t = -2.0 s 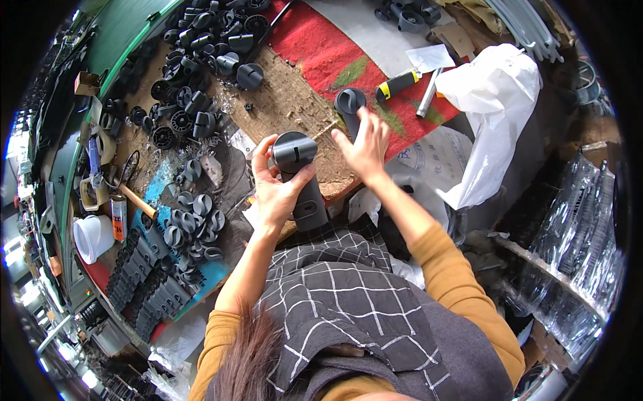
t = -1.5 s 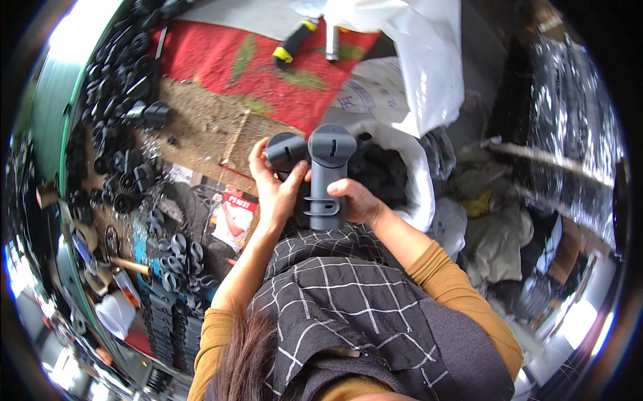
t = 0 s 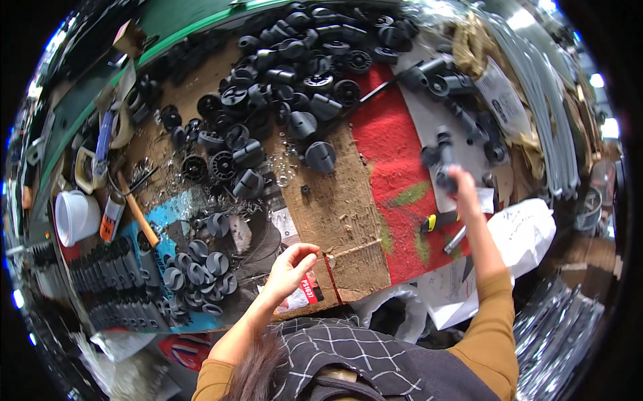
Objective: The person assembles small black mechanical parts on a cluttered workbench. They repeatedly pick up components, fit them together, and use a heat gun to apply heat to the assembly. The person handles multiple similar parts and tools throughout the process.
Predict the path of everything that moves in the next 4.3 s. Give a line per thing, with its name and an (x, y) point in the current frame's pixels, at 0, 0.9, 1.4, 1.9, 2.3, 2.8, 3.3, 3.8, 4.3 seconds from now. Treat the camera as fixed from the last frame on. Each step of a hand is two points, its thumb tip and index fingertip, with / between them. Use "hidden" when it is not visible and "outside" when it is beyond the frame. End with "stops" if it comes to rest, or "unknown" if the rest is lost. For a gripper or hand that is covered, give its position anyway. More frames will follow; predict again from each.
dark grey plastic joint arm with round head: (444, 162) (299, 272) stops
round grey cap with S-shaped ridge: hidden (244, 134) (268, 231) (267, 258) hidden hidden hidden hidden hidden
round grey cap with S-shaped ridge: hidden hidden hidden hidden (266, 121) (264, 181) (240, 254) hidden hidden
left hand: (314, 257)/(317, 250) (302, 266)/(282, 248) (262, 244)/(259, 227) (258, 251)/(258, 247) (181, 272)/(176, 267) (188, 257)/(183, 250) (229, 248)/(230, 243) (212, 212)/(197, 199) (239, 166)/(220, 152)
right hand: (449, 168)/(446, 172) (243, 132)/(250, 121) (292, 224)/(288, 210) (292, 247)/(287, 229) (261, 127)/(261, 119) (270, 187)/(262, 165) (286, 212)/(291, 205) (262, 150)/(264, 133) (238, 128)/(240, 123)

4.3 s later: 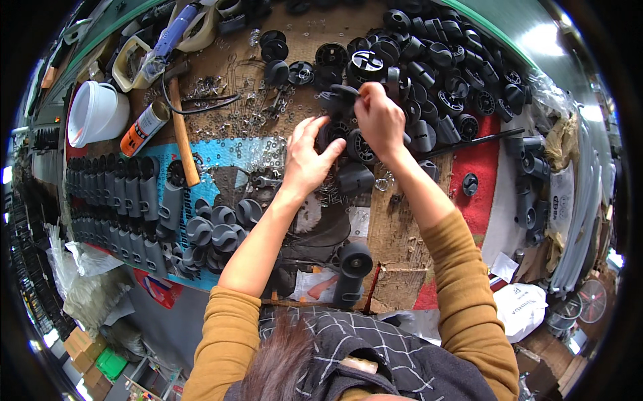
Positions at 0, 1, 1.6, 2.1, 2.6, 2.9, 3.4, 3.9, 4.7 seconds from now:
dark grey plastic joint arm with round head: (351, 275) (352, 282) (350, 277) (351, 277) (361, 297) (364, 315) (379, 332) (402, 355) (404, 346)
round grey cap with S-shaped ridge: (344, 94) (354, 263) (353, 256) (351, 254) (363, 274) (367, 297) (382, 307) (399, 308) (398, 296)
left hand: (342, 142)/(323, 115) (348, 263)/(342, 253) (347, 256)/(344, 231) (346, 256)/(344, 233) (353, 299)/(350, 242) (353, 324)/(360, 272) (364, 332)/(377, 289) (382, 329)/(385, 279) (357, 263)/(383, 263)
right hand: (357, 101)/(363, 97) (361, 261)/(370, 265) (361, 254)/(371, 239) (357, 255)/(364, 240) (372, 263)/(366, 255) (368, 298)/(373, 298) (383, 305)/(384, 305) (410, 321)/(409, 294) (385, 301)/(391, 292)

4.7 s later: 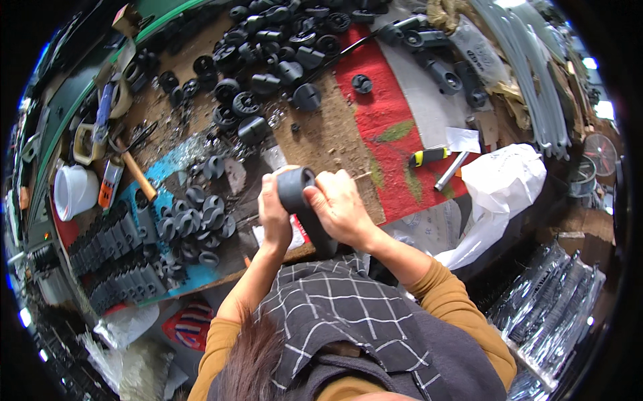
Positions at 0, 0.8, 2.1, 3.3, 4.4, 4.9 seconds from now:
dark grey plastic joint arm with round head: (307, 208) (376, 160) (340, 160) stops
round grey cap with S-shaped ridge: (213, 166) (213, 166) (213, 166) (248, 145) hidden hidden
round grey cap with S-shaped ridge: (307, 183) (382, 146) hidden (374, 147) stops
round grey cap with S-shaped ridge: hidden hidden (169, 98) (169, 98) (173, 95) (204, 140)
round grey cap with S-shaped ridge: (191, 88) (191, 88) (191, 88) (191, 88) (194, 94) (253, 121)
left hand: (263, 177)/(296, 173) (323, 150)/(326, 155) (241, 181)/(235, 177) (241, 145)/(244, 137) (181, 99)/(171, 91) (213, 138)/(209, 130)
right hand: (304, 196)/(316, 193) (359, 167)/(394, 157) (238, 119)/(227, 101) (276, 134)/(269, 129) (198, 96)/(194, 85) (273, 126)/(268, 119)

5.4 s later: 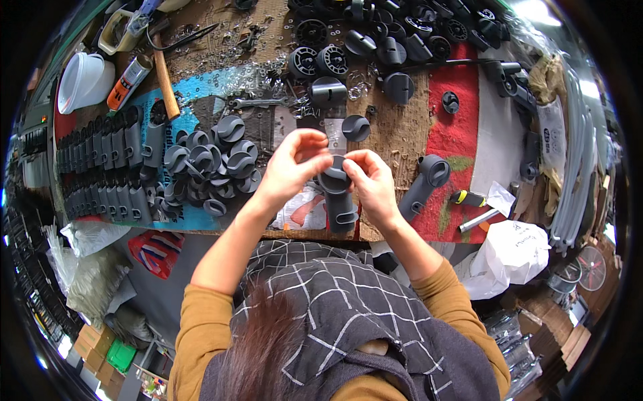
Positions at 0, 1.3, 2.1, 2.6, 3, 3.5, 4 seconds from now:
dark grey plastic joint arm with round head: (340, 200) (340, 200) (340, 200) (340, 200) (338, 199) (336, 200) (338, 218)
round grey cap with S-shaped ridge: hidden hidden (309, 74) (337, 179) (335, 177) (332, 176) (349, 202)
left hand: (327, 160)/(321, 139) (275, 113)/(270, 96) (307, 87)/(293, 58) (329, 183)/(320, 175) (328, 183)/(315, 172) (326, 182)/(322, 161) (338, 232)/(338, 177)
right hand: (345, 164)/(343, 160) (329, 77)/(321, 49) (328, 82)/(330, 77) (344, 182)/(354, 186) (346, 179)/(360, 177) (339, 179)/(344, 167) (361, 193)/(359, 193)

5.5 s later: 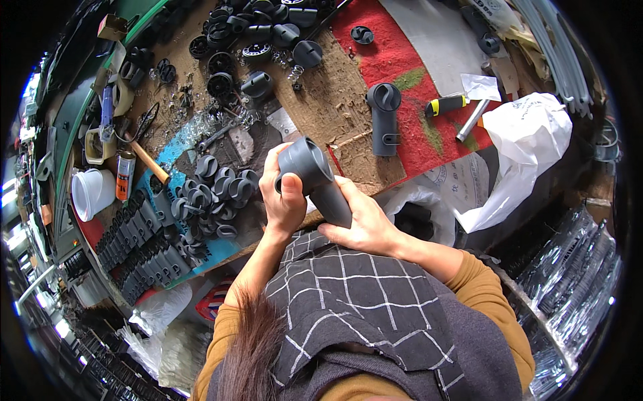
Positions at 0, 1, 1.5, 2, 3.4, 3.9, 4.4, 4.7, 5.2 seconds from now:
dark grey plastic joint arm with round head: (318, 183) (335, 202) (333, 187) (333, 164) hidden hidden hidden hidden hidden
dark grey plastic joint arm with round head: hidden hidden hidden hidden outside outside (327, 170) (313, 161) (317, 162)
round grey cap with S-shaped ridge: (316, 159) (334, 172) (328, 163) hidden hidden hidden hidden hidden hidden
round grey cap with S-shaped ridge: (167, 74) (167, 74) (167, 74) (167, 74) (167, 74) (167, 74) (167, 74) (167, 73) (244, 109)
left hand: (293, 177)/(292, 142) (286, 156)/(322, 155) (286, 140)/(315, 147) (341, 159)/(302, 126) (311, 169)/(313, 163) (298, 141)/(300, 135) (257, 117)/(256, 112) (177, 73)/(173, 73) (233, 115)/(244, 106)
right hand: (325, 229)/(328, 173) (332, 179)/(344, 178) (321, 219)/(347, 171) (364, 124)/(399, 111) (398, 37)/(407, 31) outside (328, 160)/(312, 165) (308, 147)/(297, 144) (267, 105)/(269, 106)

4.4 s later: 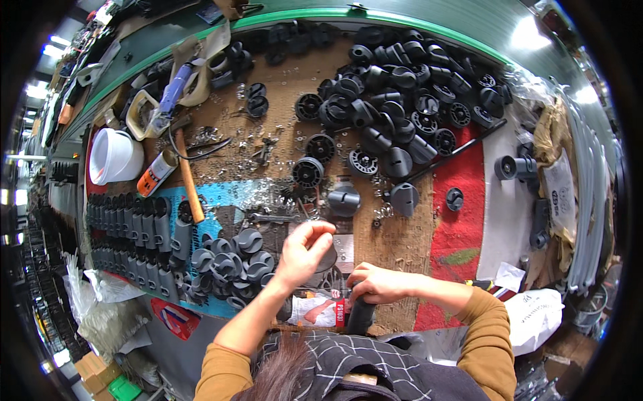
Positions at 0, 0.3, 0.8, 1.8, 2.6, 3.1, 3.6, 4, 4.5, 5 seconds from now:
round grey cap with S-shaped ridge: (257, 106) (258, 104) (327, 234) (229, 256) hidden hidden hidden hidden hidden hidden
round grey cap with S-shaped ridge: hidden hidden hidden hidden (359, 233) (356, 283) stops
left hand: (329, 237)/(331, 228) (268, 110)/(263, 107) (311, 224)/(325, 221) (225, 256)/(218, 246) (347, 247)/(345, 232) (349, 285)/(339, 274) (350, 286)/(350, 263) stops
right hand: (364, 299)/(348, 296) (355, 282)/(347, 274) (349, 241)/(348, 238) (406, 134)/(415, 122) (389, 226)/(386, 214) (366, 286)/(376, 285) (363, 283)/(368, 271) (362, 286)/(366, 272) (362, 289)/(366, 275) (362, 283)/(367, 273)

